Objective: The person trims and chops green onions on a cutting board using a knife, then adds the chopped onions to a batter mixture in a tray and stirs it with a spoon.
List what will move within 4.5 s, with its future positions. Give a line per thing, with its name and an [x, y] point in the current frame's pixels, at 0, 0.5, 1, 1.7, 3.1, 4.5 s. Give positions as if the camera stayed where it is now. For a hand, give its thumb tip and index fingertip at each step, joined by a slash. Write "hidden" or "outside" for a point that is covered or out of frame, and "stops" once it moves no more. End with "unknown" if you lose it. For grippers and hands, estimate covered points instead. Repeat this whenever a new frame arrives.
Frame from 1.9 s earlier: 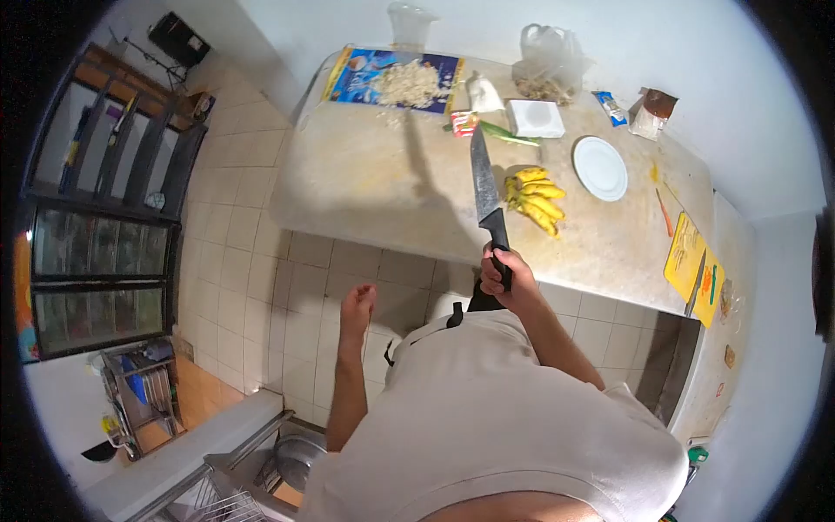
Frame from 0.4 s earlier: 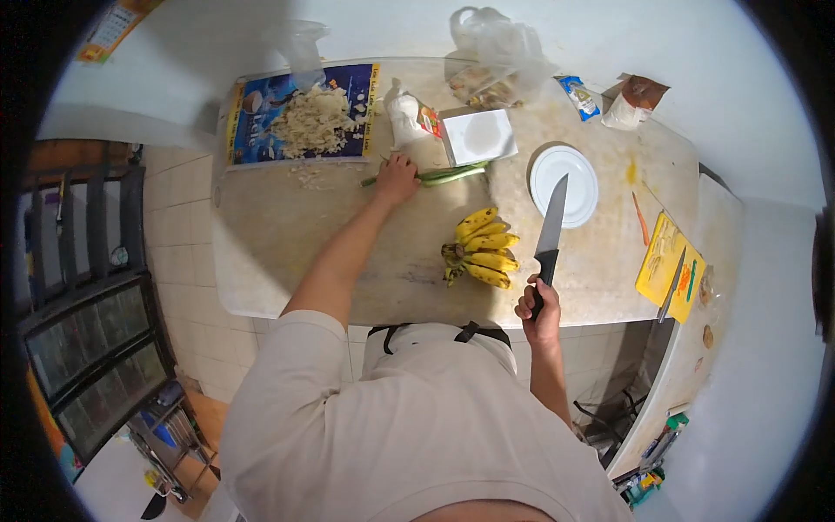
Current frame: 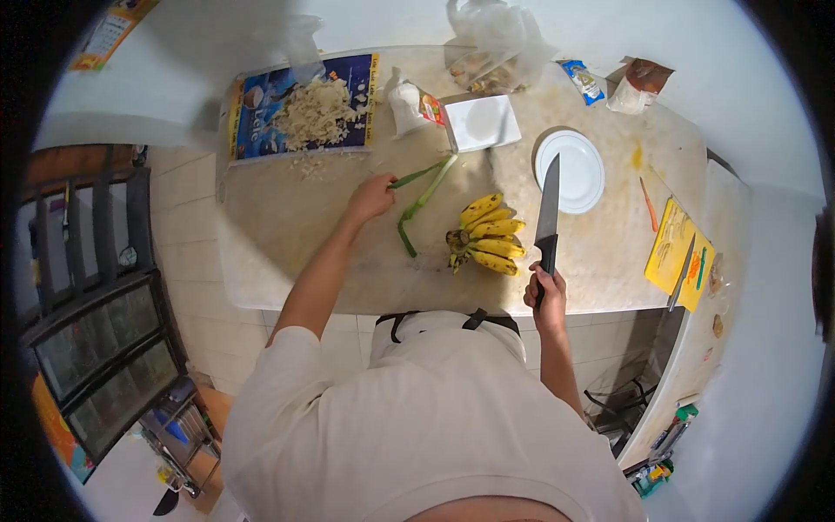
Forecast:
large kitchen knife with black handle: [547, 232] [510, 237] [493, 268] [483, 304] [221, 366] [108, 397]
green onion leaf: [404, 180] [339, 248] [348, 216] [297, 298] [214, 515] [105, 452]
green onion stalk with white base: [423, 200] [412, 213] [412, 213] [412, 213] [412, 213] hidden
left hand: [392, 192]/[392, 185] [354, 249]/[346, 246] [373, 198]/[374, 179] [345, 219]/[347, 202] [253, 434]/[216, 413] [132, 415]/[128, 412]
right hand: [539, 267]/[532, 269] [508, 278]/[504, 278] [494, 312]/[490, 311] [475, 343]/[472, 340] [256, 402]/[256, 395] [126, 410]/[121, 400]

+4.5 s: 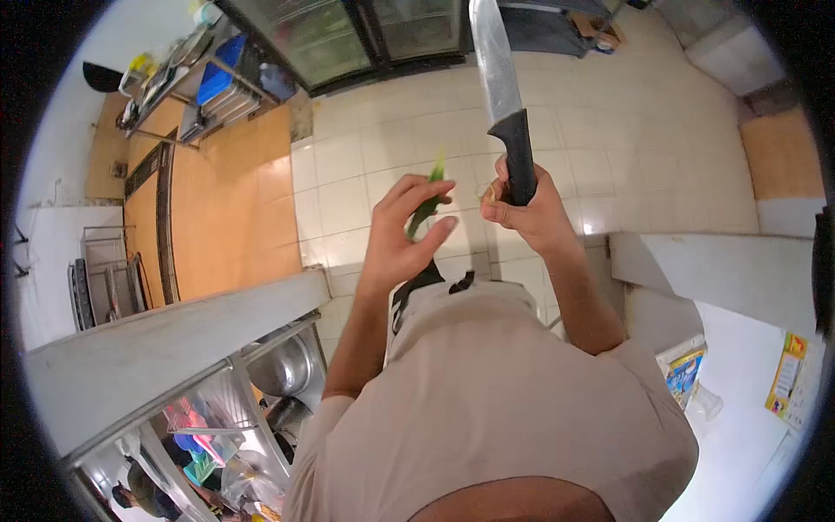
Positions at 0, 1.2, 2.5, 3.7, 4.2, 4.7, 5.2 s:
large kitchen knife with black handle: [505, 104] [129, 97] [104, 99] [177, 23] [145, 57] [141, 65] [164, 62]
green onion leaf: [427, 205] [133, 119] [101, 123] [162, 50] [141, 74] [138, 96] [135, 104]
left hand: [448, 222]/[448, 190] [133, 112]/[132, 112] [101, 124]/[101, 124] [163, 51]/[164, 52] [142, 73]/[143, 73] [138, 97]/[140, 95] [136, 105]/[136, 104]
right hand: [479, 214]/[500, 183] [137, 110]/[139, 103] [102, 117]/[104, 111] [169, 42]/[174, 37] [144, 70]/[146, 67] [138, 80]/[140, 77] [160, 77]/[162, 76]

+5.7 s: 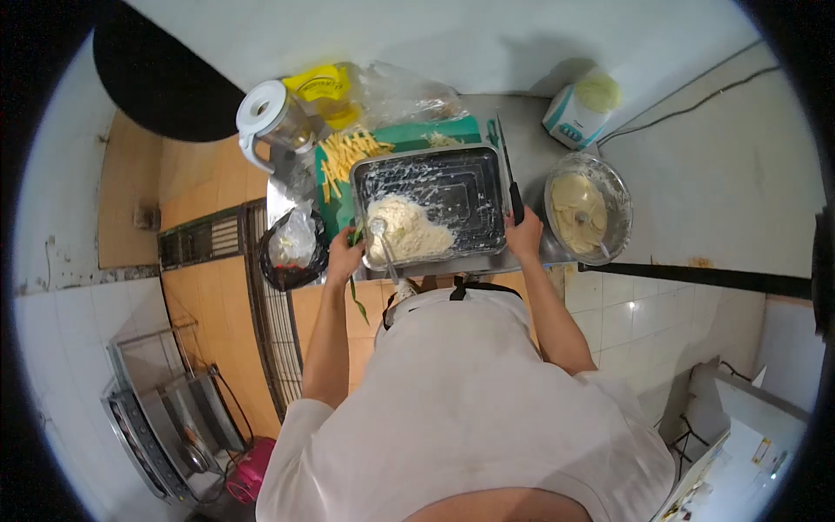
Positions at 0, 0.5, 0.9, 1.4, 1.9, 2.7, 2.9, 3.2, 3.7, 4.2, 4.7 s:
large kitchen knife with black handle: [510, 174] [601, 161] [605, 195] [598, 197] [606, 195] [421, 177] [406, 200] [388, 213] [374, 213] [381, 217] [400, 202]
green onion leaf: [354, 268] [402, 221] [406, 163] [432, 177] [421, 181] [366, 193] [360, 195] [359, 194] [363, 200] [374, 188] [379, 189]
rectangular metal tray of batter: [429, 207] [500, 176] [513, 170] [520, 184] [519, 183] stops
left hand: [363, 238]/[358, 231] [427, 181]/[421, 169] [451, 132]/[448, 124] [464, 163]/[463, 156] [455, 153]/[449, 154] [345, 196]/[338, 190] [341, 201]/[334, 194] [341, 200]/[340, 200] [345, 209]/[343, 214] [362, 203]/[358, 194] [370, 196]/[364, 189]
right hand: [510, 215]/[515, 214] [584, 206]/[589, 206] [569, 230]/[577, 236] [570, 227]/[576, 227] [582, 216]/[585, 223] [423, 210]/[424, 214] [406, 232]/[408, 231] [393, 241]/[402, 240] [389, 235]/[395, 232] [394, 234]/[401, 231] [414, 226]/[419, 228]

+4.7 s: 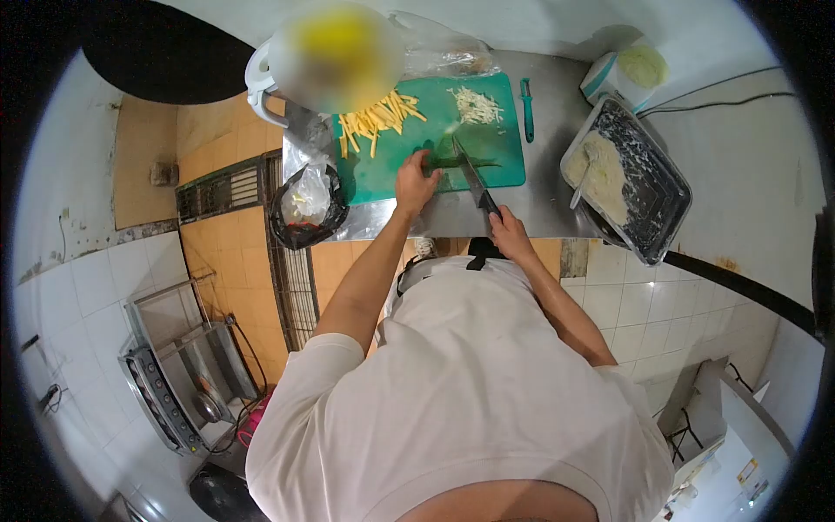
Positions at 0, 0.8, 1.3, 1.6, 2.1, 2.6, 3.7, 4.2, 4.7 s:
large kitchen knife with black handle: [475, 180] [524, 177] [512, 110] [502, 122] [489, 109] [480, 116] [473, 119] [477, 124] [478, 107]
green onion leaf: [450, 161] [465, 161] [461, 158] [445, 171] [434, 174] [423, 189] [426, 185] [424, 200] [434, 213]
left hand: [439, 169]/[430, 158] [447, 173]/[444, 161] [452, 189]/[444, 184] [436, 212]/[425, 204] [431, 227]/[422, 234] [409, 194]/[388, 180] [416, 194]/[405, 155] [422, 196]/[403, 153] [436, 214]/[410, 151]
right hand: [491, 215]/[494, 215] [520, 216]/[521, 215] [463, 169]/[487, 165] [446, 165]/[471, 160] [432, 183]/[456, 170] [425, 200]/[448, 187] [425, 196]/[451, 182] [429, 201]/[457, 180] [437, 172]/[464, 152]

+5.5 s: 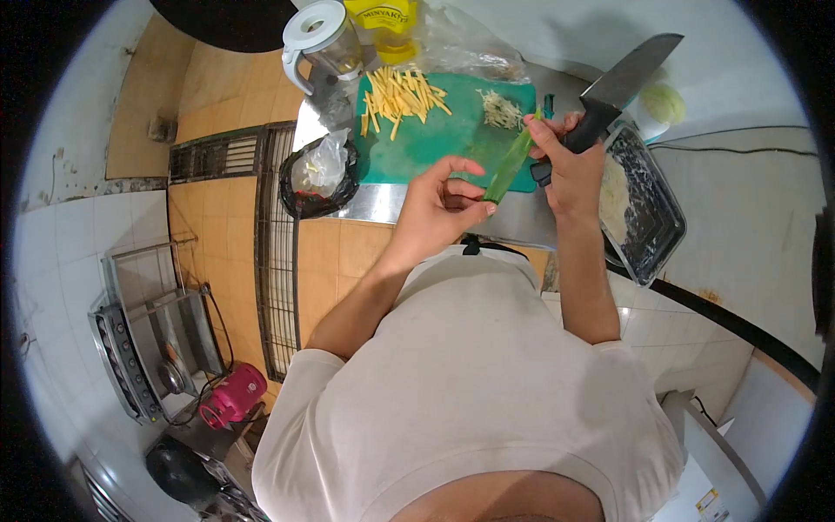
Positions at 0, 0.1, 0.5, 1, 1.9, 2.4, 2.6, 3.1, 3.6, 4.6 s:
large kitchen knife with black handle: [604, 102] [614, 106] [617, 107] [569, 109] [563, 155] [568, 154] [574, 153] [559, 161] [530, 162] [494, 142]
green onion leaf: [510, 164] [515, 162] [519, 171] [497, 173] [399, 181] [401, 176] [402, 171] [416, 172] [417, 169] [474, 157]
left hand: [489, 207]/[480, 176] [489, 206]/[477, 174] [493, 214]/[493, 179] [465, 203]/[490, 183] [420, 138]/[430, 149] [427, 130]/[435, 142] [429, 126]/[438, 133] [453, 130]/[457, 140] [444, 133]/[445, 141] [461, 164]/[468, 180]
right hand: [533, 123]/[562, 124] [544, 122]/[572, 124] [549, 128]/[576, 126] [518, 131]/[539, 130] [603, 200]/[619, 173] [607, 202]/[626, 173] [608, 203]/[629, 174] [586, 207]/[606, 173] [560, 215]/[582, 177] [520, 198]/[544, 162]

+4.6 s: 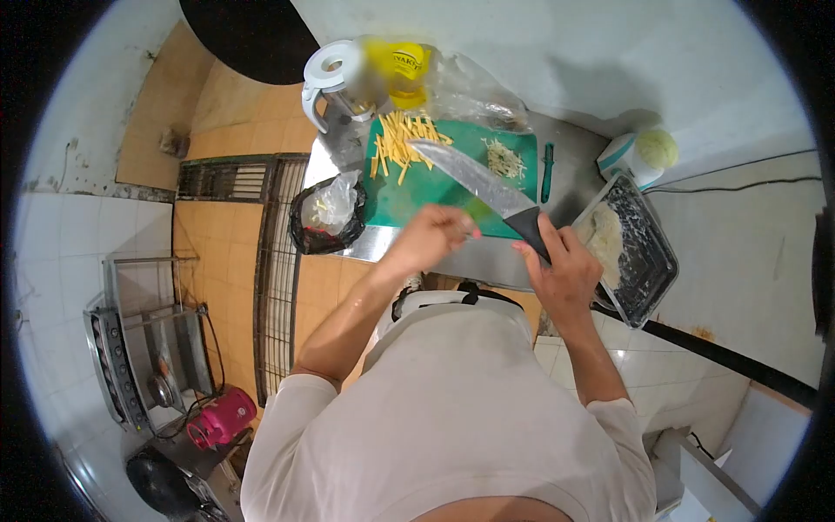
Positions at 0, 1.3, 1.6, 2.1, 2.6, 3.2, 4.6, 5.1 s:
large kitchen knife with black handle: [496, 196] [556, 143] [559, 144] [549, 148] [550, 164] [544, 174] [557, 153] [540, 150]
green onion leaf: [476, 209] [489, 218] [490, 219] [481, 227] [483, 226] [495, 225] [482, 236] [485, 230]
left hand: [465, 215]/[470, 230] [495, 225]/[498, 228] [494, 228]/[500, 228] [483, 221]/[488, 208] [488, 217]/[489, 209] [494, 219]/[499, 207] [487, 215]/[500, 230] [487, 215]/[501, 224]
right hand: [517, 249]/[540, 215] [505, 198]/[523, 194] [505, 196]/[525, 187] [493, 213]/[518, 194] [499, 221]/[517, 198] stops

